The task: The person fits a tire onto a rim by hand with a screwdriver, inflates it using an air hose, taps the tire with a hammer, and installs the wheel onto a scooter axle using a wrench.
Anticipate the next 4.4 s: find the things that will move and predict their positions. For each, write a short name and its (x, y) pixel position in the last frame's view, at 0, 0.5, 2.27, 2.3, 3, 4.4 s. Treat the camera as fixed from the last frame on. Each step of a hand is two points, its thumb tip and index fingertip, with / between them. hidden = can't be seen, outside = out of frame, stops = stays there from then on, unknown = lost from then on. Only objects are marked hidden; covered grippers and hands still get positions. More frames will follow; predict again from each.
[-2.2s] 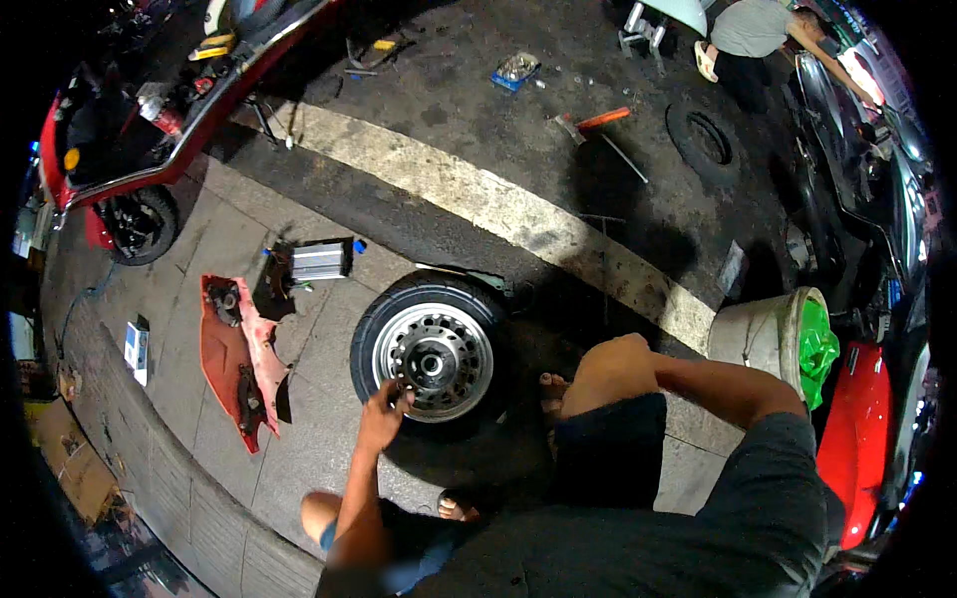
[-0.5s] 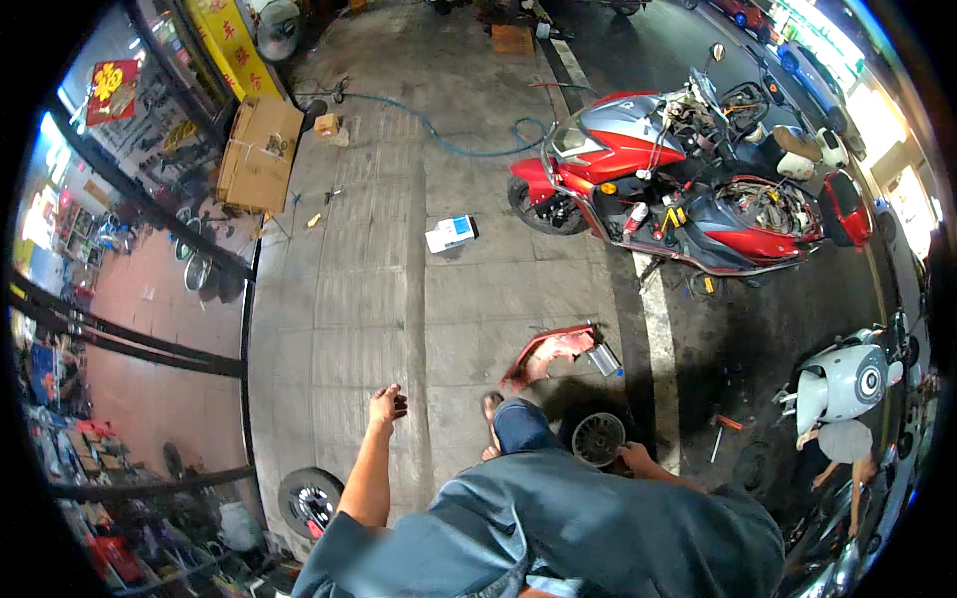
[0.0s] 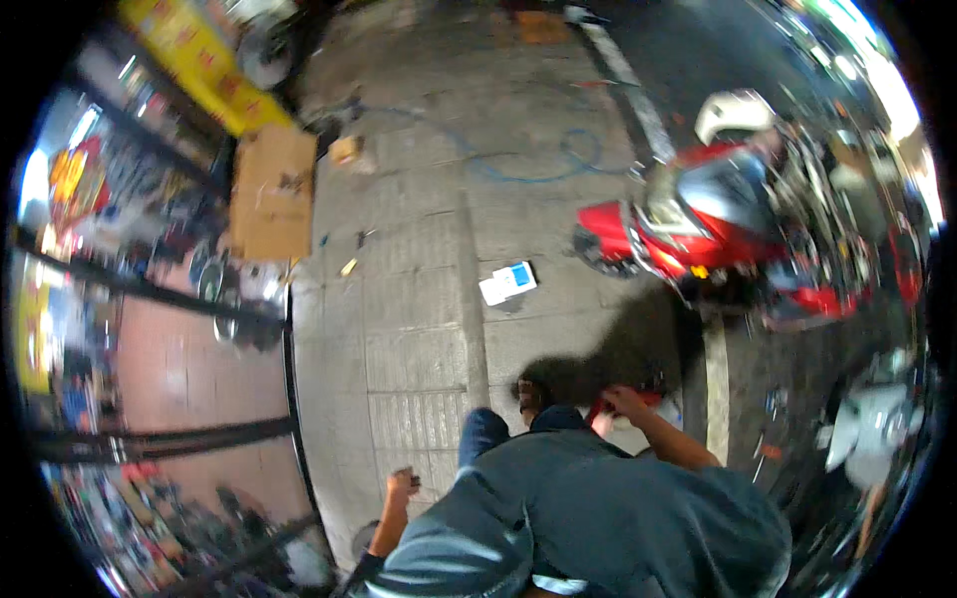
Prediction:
blue air hose with red end: (493, 173) (493, 173) (493, 173) (493, 173) (652, 86) (490, 62)
left hand: (409, 466)/(414, 472) (379, 325)/(382, 335) (462, 49)/(456, 57) (466, 49)/(460, 56) (474, 39)/(469, 44) (500, 75)/(510, 85)
right hand: (604, 399)/(606, 399) (573, 319)/(576, 315) (560, 95)/(566, 98) (561, 96)/(568, 99) (568, 71)/(570, 78) (403, 104)/(411, 105)

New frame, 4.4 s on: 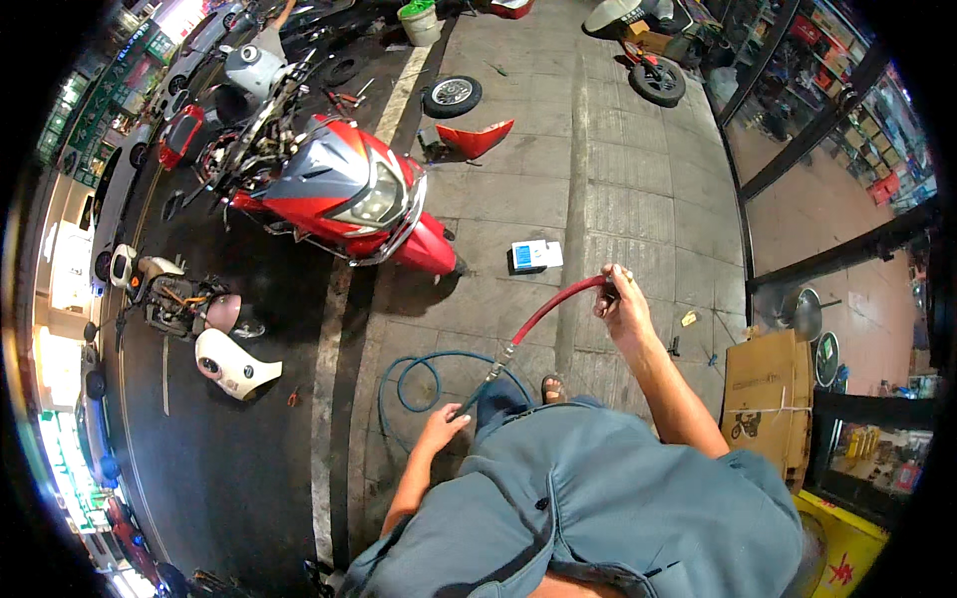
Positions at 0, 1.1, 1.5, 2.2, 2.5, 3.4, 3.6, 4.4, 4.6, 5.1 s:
blue air hose with red end: (476, 398) (522, 123) (514, 89) (517, 31) (553, 12) (492, 17) (486, 21) (470, 34) (481, 49) (502, 81)
left hand: (467, 418)/(460, 407) (522, 193)/(521, 202) (540, 174)/(538, 187) (551, 84)/(556, 90) (584, 56)/(590, 61) (511, 33)/(516, 36) (498, 25)/(498, 27) outside/(446, 3) (456, 22)/(456, 24) (440, 66)/(439, 73)
right hand: (617, 267)/(607, 272) (557, 63)/(556, 71) (504, 31)/(500, 34) (487, 12)/(487, 16) (490, 14)/(486, 19) (451, 5)/(446, 7) (454, 4)/(449, 6) (453, 26)/(449, 29) (454, 38)/(450, 41) (452, 75)/(455, 79)

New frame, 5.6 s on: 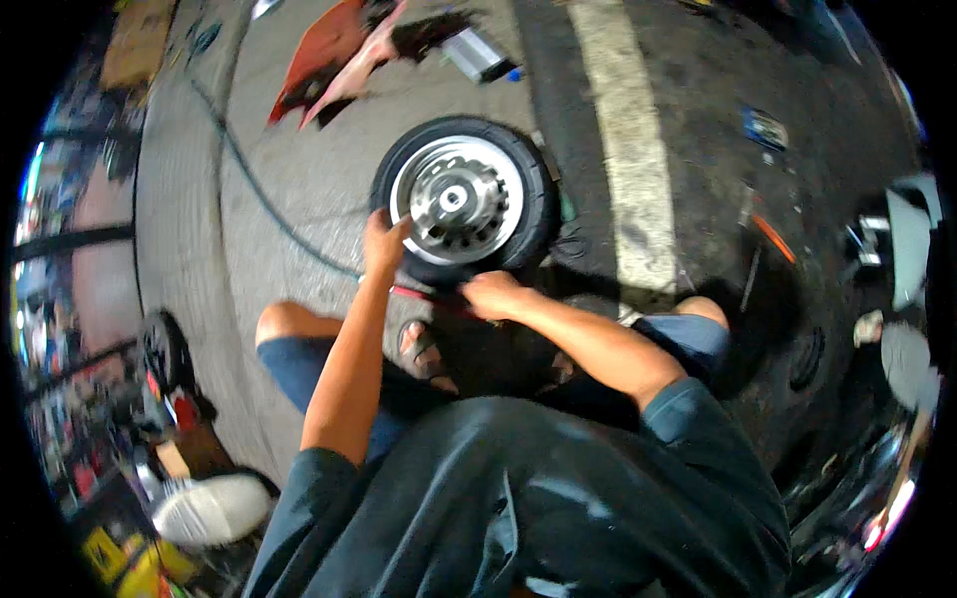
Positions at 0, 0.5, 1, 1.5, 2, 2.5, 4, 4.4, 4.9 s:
scooter wheel with black tire and silver rim: (459, 199) (459, 193) (507, 151) (532, 194) (560, 172) (544, 180) (433, 172) (422, 178) (404, 185)
blue air hose with red end: (269, 209) (293, 92) stops
hammer with orange handle: (767, 232) (767, 232) (767, 232) (767, 232) (767, 232) (767, 232) (767, 232) (765, 222) (751, 217)
left hand: (405, 216)/(389, 208) (367, 230)/(379, 236) (474, 176)/(470, 183) (520, 149)/(521, 145) (607, 241)/(602, 231) (464, 121)/(463, 103) (422, 169)/(392, 154) (407, 171)/(367, 156) (361, 178)/(346, 170)
right hand: (475, 308)/(474, 298) (508, 224)/(515, 220) (531, 204)/(542, 146) (566, 141)/(585, 123) (631, 91)/(622, 106) (536, 116)/(534, 109) (726, 217)/(738, 217) (736, 189)/(742, 188) (736, 183)/(745, 181)

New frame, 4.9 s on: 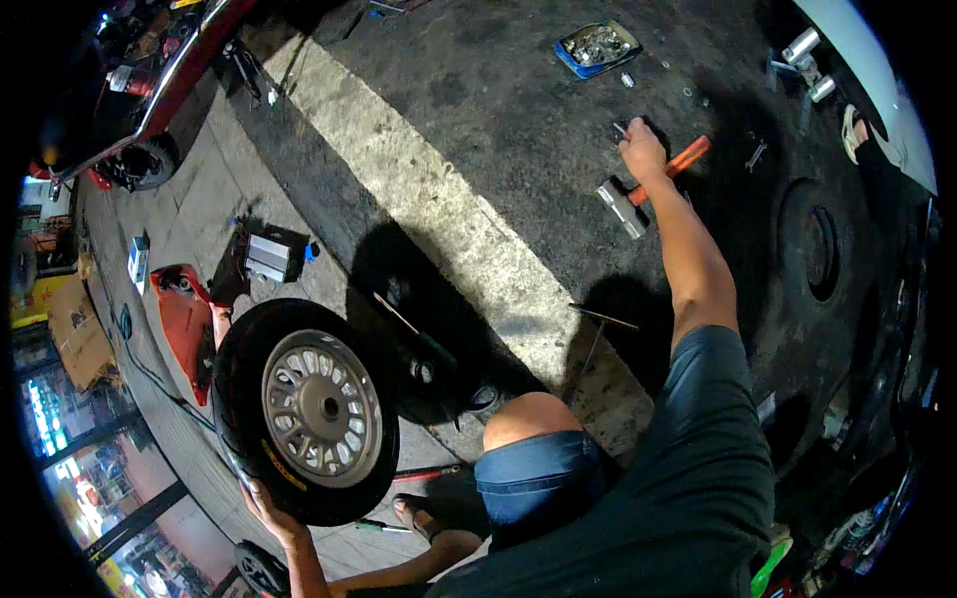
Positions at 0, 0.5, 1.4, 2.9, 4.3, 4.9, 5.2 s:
scooter wheel with black tire and silver rim: (309, 410) (309, 410) (297, 433) (333, 484) (324, 483) (322, 478) (322, 475)
small red-handled valve tool: (622, 132) hidden hidden (353, 461) (343, 462) (338, 474) (335, 475)
left hand: (248, 483)/(246, 463) (271, 480)/(257, 467) (260, 459)/(252, 438) (271, 518)/(303, 479) (260, 513)/(282, 474) (253, 505)/(270, 467) (249, 500)/(268, 462)
right hand: (624, 141)/(632, 129) (617, 127)/(618, 129) (397, 260)/(391, 237) (353, 466)/(347, 446) (347, 465)/(339, 449) (348, 468)/(338, 461) (344, 467)/(334, 462)

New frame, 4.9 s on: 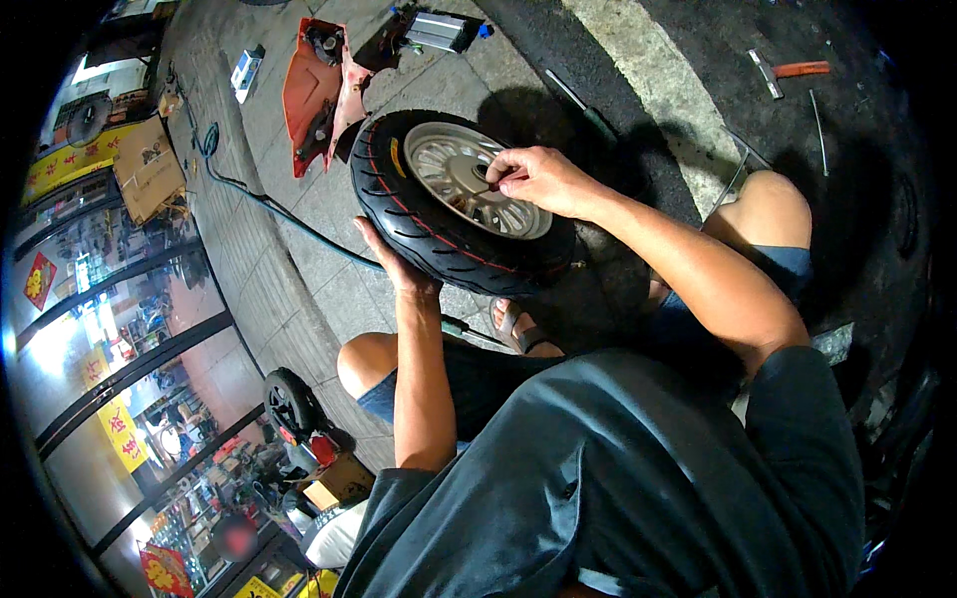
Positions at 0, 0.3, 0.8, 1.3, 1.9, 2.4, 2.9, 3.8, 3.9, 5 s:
right hand: (503, 188)/(492, 181) (499, 186)/(488, 179) (496, 186)/(486, 179) (496, 186)/(487, 178) (500, 188)/(492, 182) (502, 187)/(493, 181) (496, 180)/(494, 177) (492, 182)/(493, 177) (491, 183)/(491, 176) (496, 175)/(490, 154)

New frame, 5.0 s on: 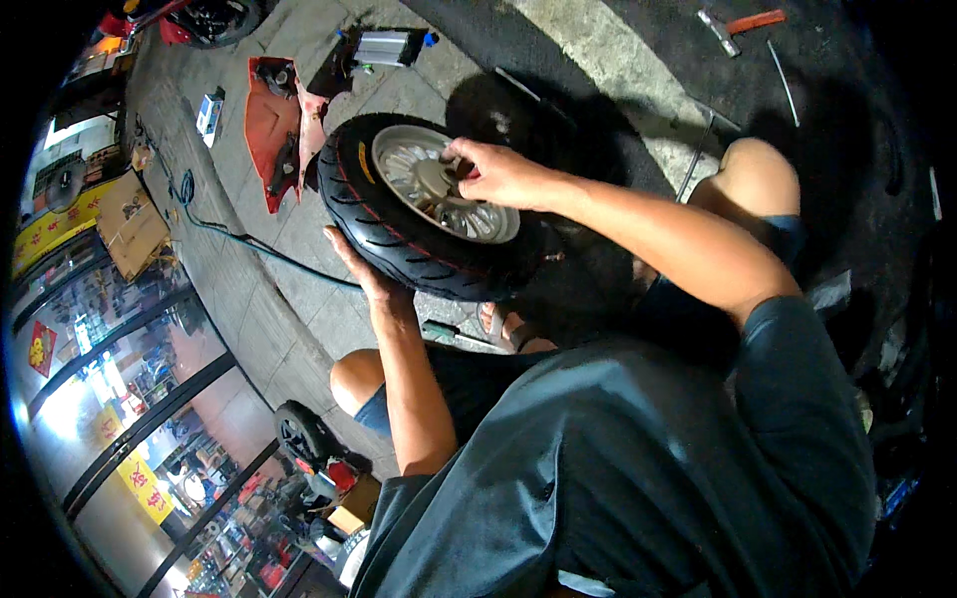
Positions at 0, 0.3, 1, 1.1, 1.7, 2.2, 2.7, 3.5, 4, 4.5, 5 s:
small red-handled valve tool: (462, 173) (465, 167) (459, 157) (457, 160) (471, 169) (466, 175) hidden hidden (483, 185) (479, 191) (464, 199)
left hand: (322, 232)/(360, 191) (338, 220)/(380, 192) (334, 199)/(369, 167) (333, 204)/(368, 170) (332, 217)/(373, 182) (331, 219)/(371, 182) (351, 197)/(407, 173) (364, 192)/(395, 166) (351, 204)/(407, 178) (361, 217)/(415, 194) (348, 226)/(397, 199)
right hand: (455, 182)/(446, 162) (466, 178)/(454, 158) (462, 170)/(457, 157) (459, 173)/(455, 157) (471, 183)/(464, 168) (464, 176)/(461, 156) (480, 166)/(471, 141) (496, 173)/(491, 169) (484, 184)/(493, 181) (486, 204)/(492, 189) (476, 216)/(481, 201)

